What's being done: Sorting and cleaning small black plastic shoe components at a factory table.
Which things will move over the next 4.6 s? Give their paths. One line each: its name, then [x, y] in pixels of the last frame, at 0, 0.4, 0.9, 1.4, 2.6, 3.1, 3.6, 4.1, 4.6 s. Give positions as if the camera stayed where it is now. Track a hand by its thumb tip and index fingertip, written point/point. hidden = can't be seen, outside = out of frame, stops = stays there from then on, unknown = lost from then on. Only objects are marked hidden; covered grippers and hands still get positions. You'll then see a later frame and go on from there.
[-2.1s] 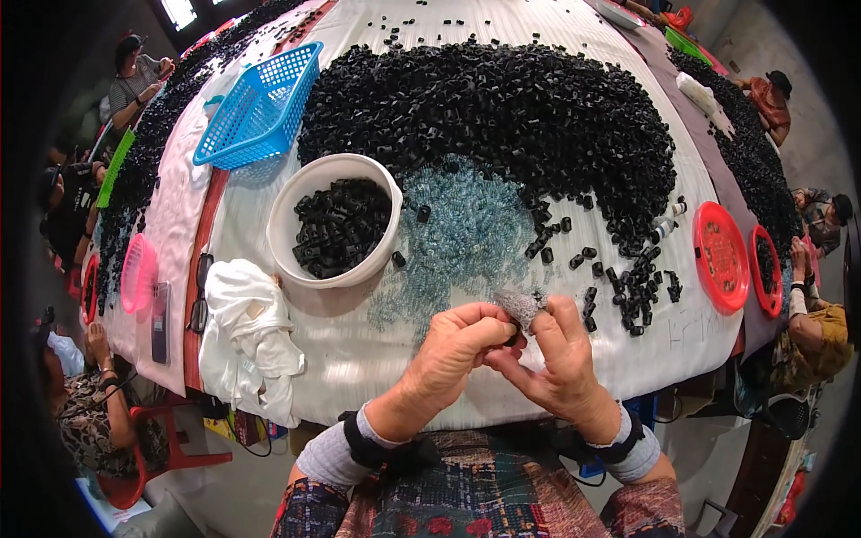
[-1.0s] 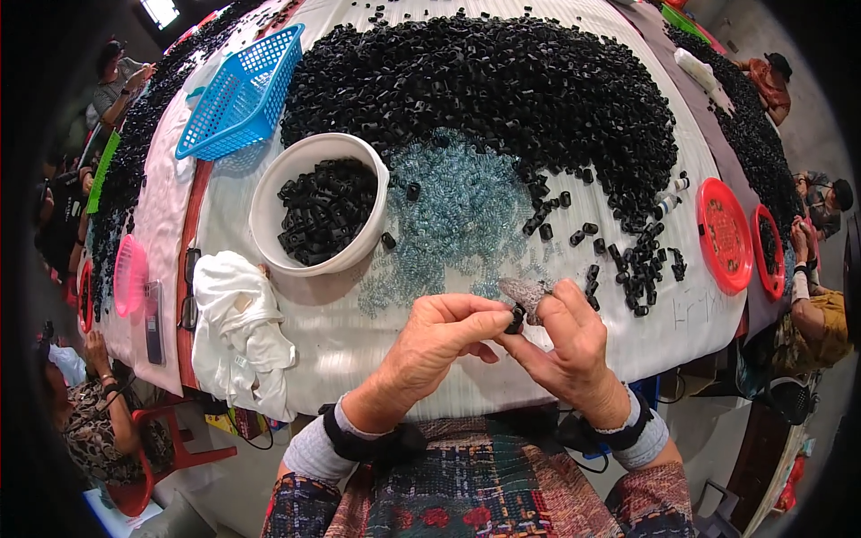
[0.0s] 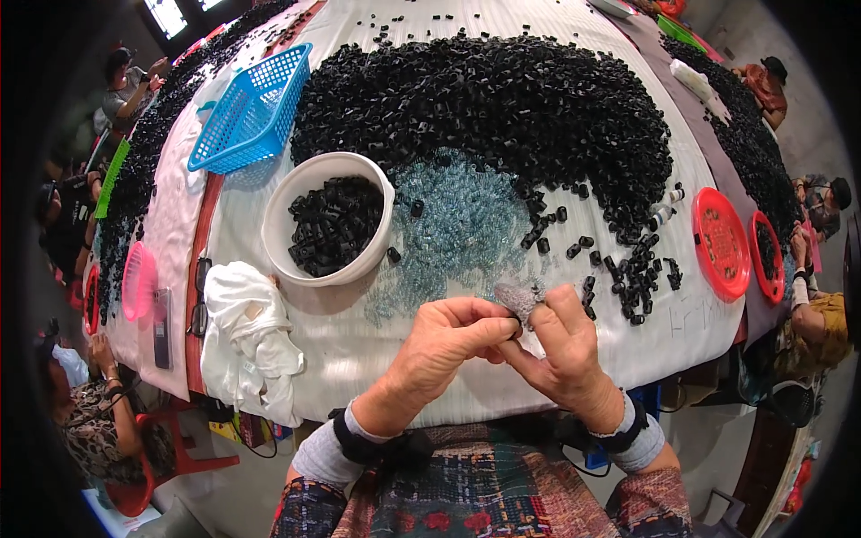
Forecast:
small black plastic cap: hidden hidden hidden [546, 273] hidden [471, 321] [476, 321] [493, 326] [509, 331]
left hand: [503, 322]/[509, 320] [494, 332]/[498, 336] [311, 222]/[334, 211] [417, 281]/[442, 274] [481, 327]/[490, 316] [466, 320]/[474, 310] [472, 323]/[480, 313] [492, 334]/[496, 319] [508, 344]/[509, 326]
right hand: [501, 335]/[532, 322] [503, 345]/[517, 325] [551, 261]/[532, 237] [578, 302]/[570, 277] [494, 356]/[484, 318] [595, 284]/[587, 264] [567, 284]/[560, 266] [569, 299]/[563, 282] [535, 339]/[526, 311]

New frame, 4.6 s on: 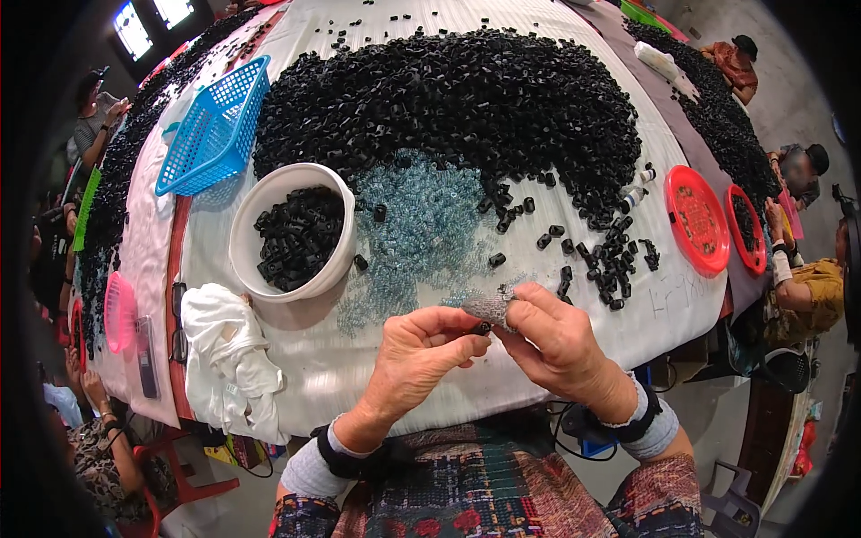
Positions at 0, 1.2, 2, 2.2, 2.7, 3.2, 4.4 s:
small black plastic cap: [482, 328] [476, 330] [457, 318] [452, 318] [447, 314] hidden [457, 323]
left hand: [480, 343]/[480, 324] [476, 341]/[477, 318] [458, 329]/[460, 313] [453, 328]/[456, 313] [446, 321]/[448, 308] unknown
right hand: [507, 335]/[494, 309] [491, 328]/[501, 314] [590, 244]/[579, 212] [554, 264]/[542, 243] [564, 195]/[548, 171] [550, 253]/[534, 232] [550, 263]/[540, 251]

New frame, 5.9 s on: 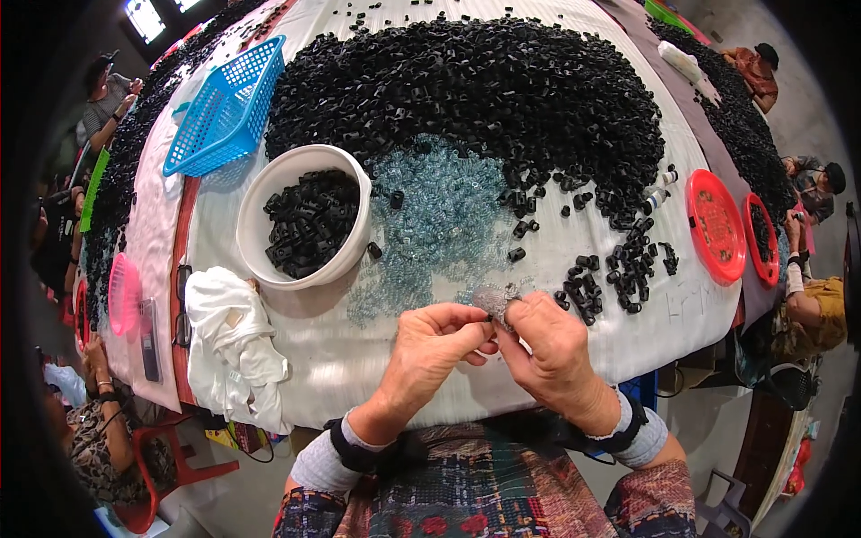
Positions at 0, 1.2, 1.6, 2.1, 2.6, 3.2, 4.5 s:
small black plastic cap: [491, 323] [490, 334] [491, 330] [487, 329] [427, 292] hidden hidden
left hand: [486, 325]/[490, 318] [479, 324]/[488, 324] [476, 328]/[486, 327] [474, 327]/[488, 326] [416, 298]/[434, 298] [313, 241]/[338, 224] [442, 316]/[452, 304]
right hand: [505, 330]/[506, 318] [479, 342]/[501, 326] [486, 343]/[510, 323] [480, 340]/[506, 328] [520, 313]/[523, 285] [587, 266]/[582, 244] [567, 288]/[560, 267]

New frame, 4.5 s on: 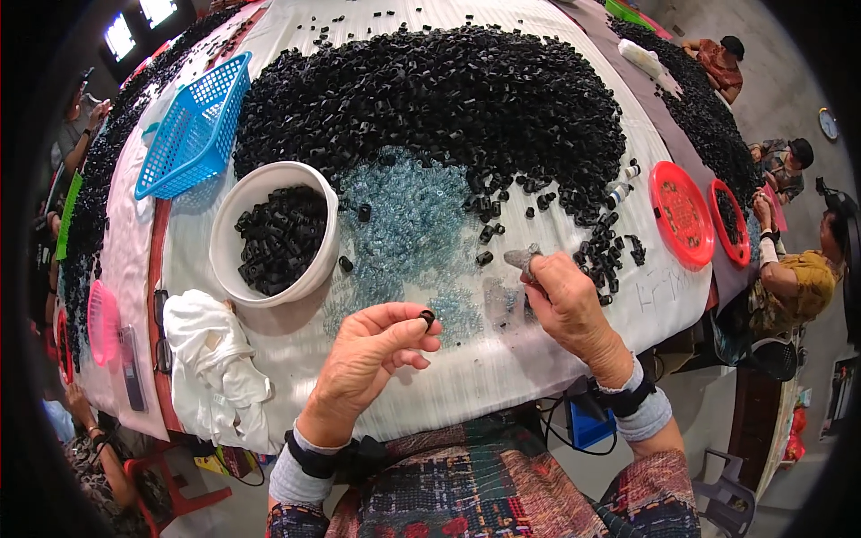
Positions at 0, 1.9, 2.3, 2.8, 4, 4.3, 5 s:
small black plastic cap: [426, 319] [458, 318] [436, 305] [432, 305] [443, 308] [459, 307] [471, 315]
left hand: [416, 323]/[425, 311] [452, 328]/[455, 308] [430, 317]/[435, 300] [423, 316]/[428, 300] [435, 319]/[440, 305] [454, 317]/[455, 302] [468, 326]/[466, 310]
right hand: [536, 286]/[528, 267] [480, 323]/[478, 298] [566, 239]/[562, 207] [509, 235]/[508, 221] [518, 245]/[509, 228] [492, 294]/[475, 266] [484, 308]/[482, 281]

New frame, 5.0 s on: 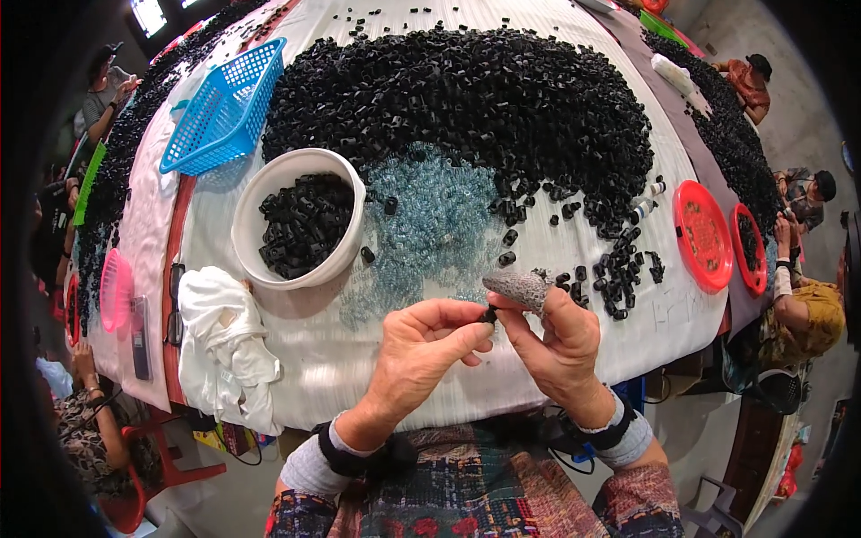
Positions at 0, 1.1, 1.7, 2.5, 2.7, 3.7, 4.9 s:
small black plastic cap: [488, 317] [480, 333] [492, 325] [484, 322] [389, 263] hidden hidden
small black plastic cap: hidden hidden hidden hidden hidden [485, 299] [446, 309]
left hand: [484, 328]/[484, 312] [470, 323]/[479, 328] [474, 325]/[485, 325] [471, 318]/[481, 317] [369, 260]/[393, 262] [468, 311]/[472, 293] [439, 316]/[446, 305]
right hand: [502, 312]/[503, 285] [464, 351]/[484, 316] [487, 333]/[495, 298] [474, 328]/[491, 310] [522, 261]/[525, 199] [500, 312]/[505, 288] [506, 300]/[506, 279]

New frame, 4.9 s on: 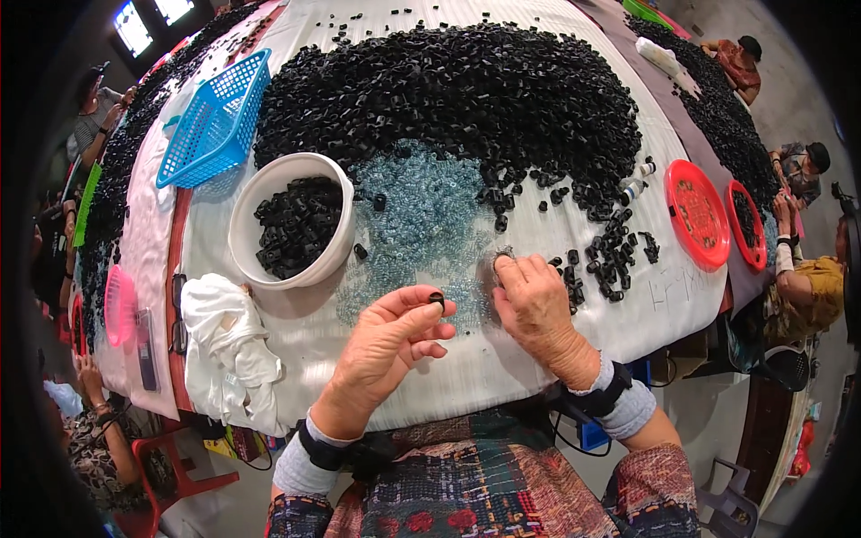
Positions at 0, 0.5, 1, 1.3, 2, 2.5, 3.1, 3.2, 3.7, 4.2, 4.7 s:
small black plastic cap: [437, 300] [458, 303] [470, 313] [474, 309] [434, 306] [442, 311] [463, 308] [475, 309] [483, 315] [480, 313] [478, 310]
tiny black plastic insert: hidden hidden hidden hidden hidden hidden hidden [522, 289] [491, 302] [488, 307] hidden
left hand: [431, 307]/[437, 296] [455, 316]/[457, 299] [468, 324]/[470, 308] [465, 321]/[474, 303] [429, 317]/[435, 301] [433, 320]/[440, 305] [456, 317]/[462, 305] [468, 319]/[473, 304] [481, 328]/[483, 308] [478, 325]/[478, 309] [473, 314]/[477, 306]
right hand: [499, 289]/[497, 268] [500, 299]/[497, 277] [492, 320]/[480, 299] [500, 312]/[490, 283] [576, 258]/[573, 245] [557, 293]/[548, 281] [547, 284]/[539, 265] [530, 291]/[524, 266] [499, 307]/[494, 277] [494, 310]/[495, 279] [498, 306]/[490, 286]

